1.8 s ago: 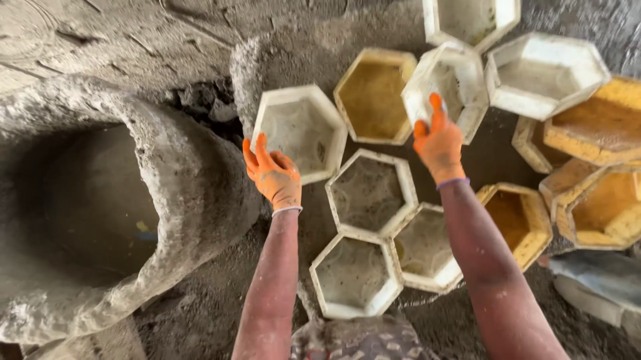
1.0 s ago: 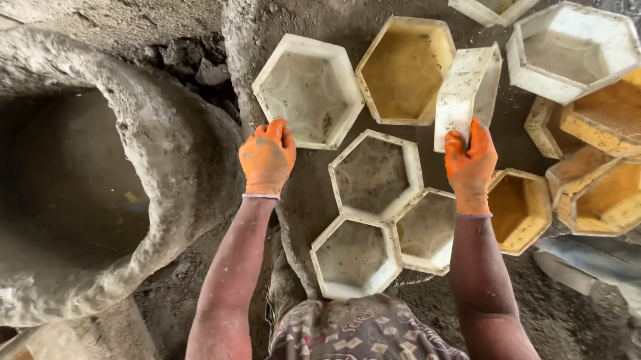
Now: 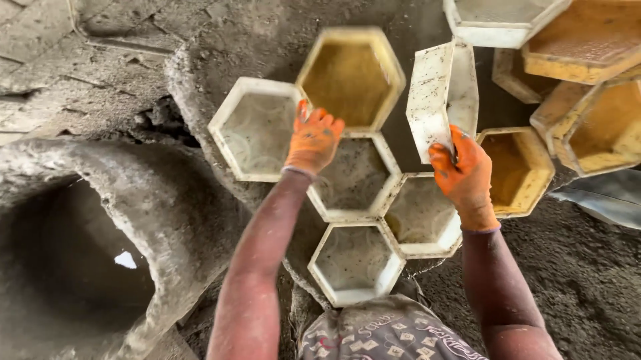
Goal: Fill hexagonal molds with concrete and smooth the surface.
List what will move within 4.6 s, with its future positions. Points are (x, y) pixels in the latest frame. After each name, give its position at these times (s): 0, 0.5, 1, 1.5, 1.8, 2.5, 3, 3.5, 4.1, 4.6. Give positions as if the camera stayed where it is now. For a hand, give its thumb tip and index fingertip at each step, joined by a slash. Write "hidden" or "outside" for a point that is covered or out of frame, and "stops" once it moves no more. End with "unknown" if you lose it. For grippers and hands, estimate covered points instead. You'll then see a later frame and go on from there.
yellow hexagonal mold: (351, 80) (342, 92) (413, 40) stops
white hexagonal mold: (443, 98) (362, 18) (253, 20) (240, 20) stops
white hexagonal mold: (501, 15) (501, 15) (501, 15) (501, 15) (501, 15) (445, 111) (428, 125) (488, 78) stops
yellow hexagonal mold: (599, 125) (599, 125) (599, 125) (599, 125) (599, 125) (599, 125) (599, 125) (599, 125) (640, 92) (620, 54)
left hand: (337, 133)/(340, 126) (331, 135)/(335, 132) (330, 135)/(334, 132) (328, 134)/(330, 131) (332, 143)/(334, 136) (330, 151)/(335, 136) (328, 150)/(334, 135) (368, 146)/(369, 123) (463, 162)/(472, 137) (480, 191)/(476, 173)
right hand: (438, 148)/(439, 126) (362, 79)/(359, 52) (256, 80)/(255, 63) outside (318, 38)/(317, 15) (427, 157)/(429, 147) (399, 171)/(399, 163) (470, 178)/(485, 170) (574, 127)/(598, 115) (574, 99)/(570, 88)

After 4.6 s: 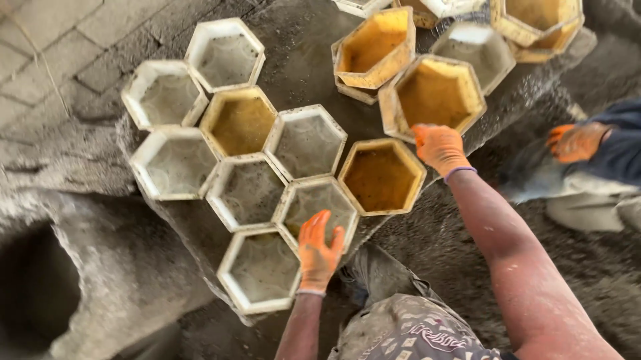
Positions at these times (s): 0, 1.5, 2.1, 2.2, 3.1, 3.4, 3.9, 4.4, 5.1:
yellow hexagonal mold: (435, 97) (519, 70) (524, 48) (526, 48) (519, 39) (439, 44) (346, 6) (352, 13) (326, 46)
orange-yellow hexagonal mold: (375, 47) (375, 47) (457, 37) (456, 36) (345, 52) (320, 84) (337, 98) stops
left hand: (337, 227)/(327, 211) (393, 80)/(368, 82) (422, 71)/(417, 66) (423, 66)/(416, 57) (319, 77)/(310, 73) (298, 106)/(287, 93) (307, 97)/(293, 85) (310, 102)/(300, 99) (297, 97)/(287, 90)
right hand: (420, 136)/(415, 129) (520, 91)/(518, 83) (524, 74)/(521, 68) (525, 74)/(522, 67) (523, 63)/(516, 61) (441, 59)/(436, 56) (338, 31)/(332, 24) (334, 36)/(330, 29) (317, 58)/(316, 45)

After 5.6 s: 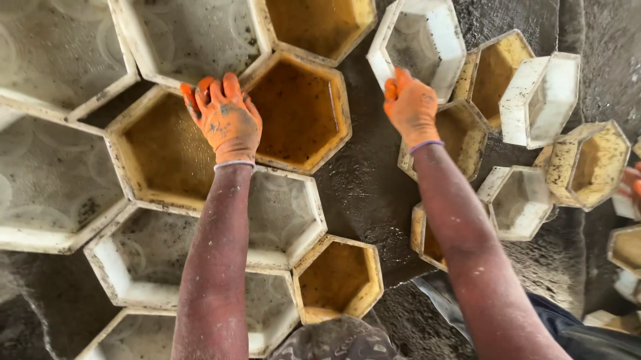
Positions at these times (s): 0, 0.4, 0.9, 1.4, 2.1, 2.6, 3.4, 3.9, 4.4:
yellow hexagonal mold: (453, 140) (453, 140) (453, 140) (387, 89) (380, 100) stops
orange-yellow hexagonal mold: (436, 237) (436, 237) (436, 237) (436, 237) (390, 183) (399, 199) (389, 203) stops
white hexagonal mold: (418, 45) outside (398, 17) stops
white hexagonal mold: (515, 202) (515, 202) (515, 202) (515, 202) (515, 202) (515, 202) (465, 296) (465, 284) (454, 270)
left hand: (247, 98)/(235, 82) (244, 106)/(230, 93) (239, 103)/(227, 88) (234, 108)/(221, 94) (225, 104)/(214, 89) (357, 266)/(356, 231) (349, 257)/(355, 227) (373, 263)/(373, 239) (412, 306)/(411, 293)
right hand: (394, 86)/(397, 76) (415, 43)/(411, 28) (382, 127)/(404, 112) (349, 108)/(345, 104) (415, 188)/(432, 166) (429, 215)/(444, 205) (458, 292)/(459, 277) (475, 294)/(475, 279) (482, 268)/(484, 253)

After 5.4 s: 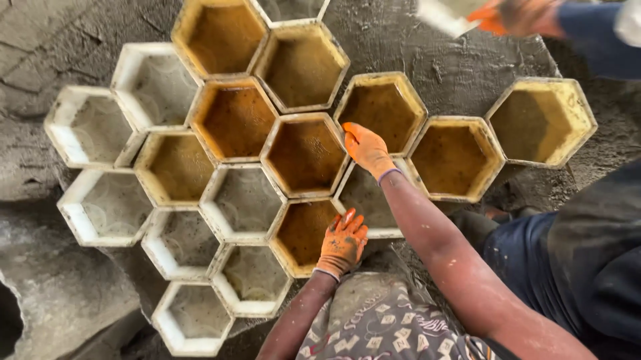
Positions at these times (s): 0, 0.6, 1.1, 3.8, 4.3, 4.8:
left hand: (363, 243)/(364, 232) (369, 238)/(368, 223) (360, 239)/(361, 227) (291, 292)/(289, 278) (272, 304)/(268, 290) (281, 296)/(278, 283)
right hand: (347, 137)/(343, 130) (309, 124)/(304, 108) (262, 55)/(245, 29) unknown

